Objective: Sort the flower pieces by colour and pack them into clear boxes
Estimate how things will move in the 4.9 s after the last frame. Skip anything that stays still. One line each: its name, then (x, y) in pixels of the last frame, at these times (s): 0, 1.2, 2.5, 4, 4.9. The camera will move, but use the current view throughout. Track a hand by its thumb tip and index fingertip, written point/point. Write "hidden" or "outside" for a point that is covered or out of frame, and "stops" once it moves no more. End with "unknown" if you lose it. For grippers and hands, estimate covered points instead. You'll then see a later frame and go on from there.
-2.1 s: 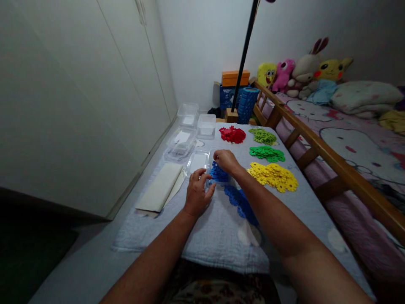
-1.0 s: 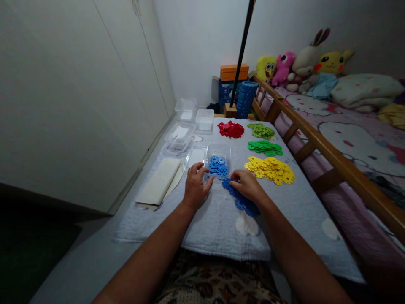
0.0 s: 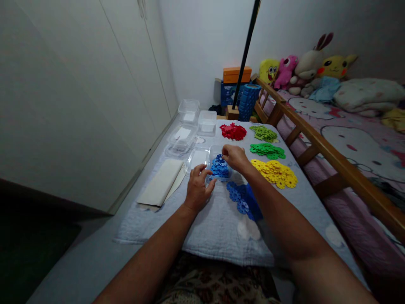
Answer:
blue flower piece: hidden (232, 185) (224, 157) hidden hidden
right hand: (224, 156)/(222, 156) (234, 184)/(235, 183) (227, 154)/(224, 153) (240, 177)/(240, 178) (240, 168)/(237, 169)

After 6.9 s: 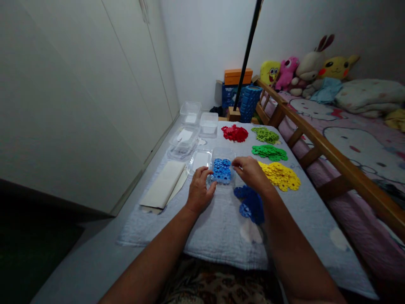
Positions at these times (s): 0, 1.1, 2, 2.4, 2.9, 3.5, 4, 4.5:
blue flower piece: hidden hidden hidden (243, 188) (243, 173) (219, 164) hidden hidden
right hand: (234, 168)/(230, 168) (227, 168)/(225, 167) (243, 179)/(242, 176) (245, 187)/(244, 186) (243, 170)/(245, 169) (227, 165)/(223, 167) (246, 184)/(245, 178) (248, 184)/(249, 185)

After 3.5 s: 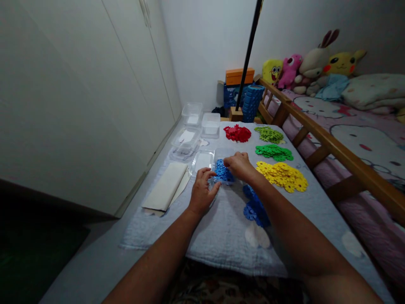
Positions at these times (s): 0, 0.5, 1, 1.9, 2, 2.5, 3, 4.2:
pile of blue flower pieces: (255, 207) (255, 207) (255, 207) (255, 207) (255, 207) (255, 207) (255, 207) (247, 194)
blue flower piece: hidden (247, 190) (249, 188) (219, 165) (219, 165) hidden hidden hidden
right hand: (230, 166)/(225, 168) (250, 185)/(249, 180) (252, 185)/(253, 186) (223, 161)/(220, 161) (223, 160)/(221, 161) (251, 178)/(250, 180) (259, 191)/(256, 187) (240, 202)/(240, 187)

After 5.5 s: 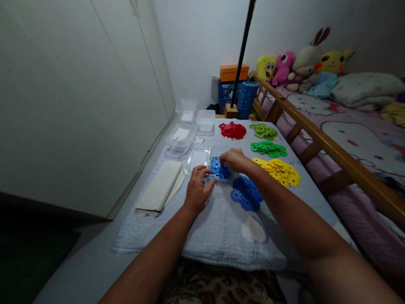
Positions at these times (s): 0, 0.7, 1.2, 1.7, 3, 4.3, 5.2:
blue flower piece: hidden hidden (239, 182) (235, 163) hidden hidden hidden
blue flower piece: hidden hidden hidden hidden (241, 179) (224, 158) hidden
right hand: (225, 162)/(220, 165) (243, 174)/(240, 171) (241, 181)/(239, 179) (235, 160)/(236, 160) (243, 180)/(242, 178) (226, 154)/(224, 154) (247, 181)/(244, 178)

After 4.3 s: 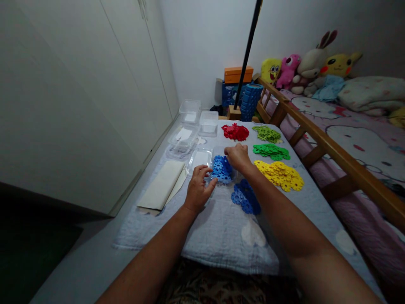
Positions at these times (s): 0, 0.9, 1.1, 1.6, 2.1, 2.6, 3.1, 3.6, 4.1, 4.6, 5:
blue flower piece: hidden (245, 182) (247, 179) (224, 171) hidden hidden hidden hidden hidden hidden hidden
blue flower piece: hidden hidden hidden hidden hidden (248, 185) (247, 181) (219, 169) hidden hidden hidden
right hand: (228, 155)/(226, 156) (248, 184)/(245, 180) (250, 176)/(248, 177) (228, 171)/(224, 172) (244, 168)/(240, 168) (250, 186)/(247, 183) (247, 178)/(249, 177) (222, 168)/(218, 168) (234, 165)/(231, 164) (249, 187)/(246, 183) (248, 183)/(248, 183)

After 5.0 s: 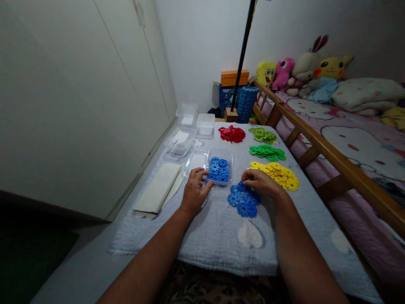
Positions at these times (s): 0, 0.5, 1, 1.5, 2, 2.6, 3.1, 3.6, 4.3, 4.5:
blue flower piece: (242, 186) (234, 170) (224, 170) hidden hidden hidden hidden hidden hidden hidden
blue flower piece: hidden hidden hidden (245, 187) (244, 184) (214, 164) (214, 168) stops
blue flower piece: hidden hidden hidden hidden hidden hidden hidden (238, 187) (244, 175) (236, 165)
right hand: (245, 184)/(244, 184) (236, 168)/(239, 168) (226, 166)/(224, 167) (247, 176)/(246, 175) (247, 182)/(248, 181) (219, 163)/(216, 163) (222, 161)/(220, 161) (239, 189)/(237, 186) (244, 173)/(248, 173) (238, 162)/(241, 162)

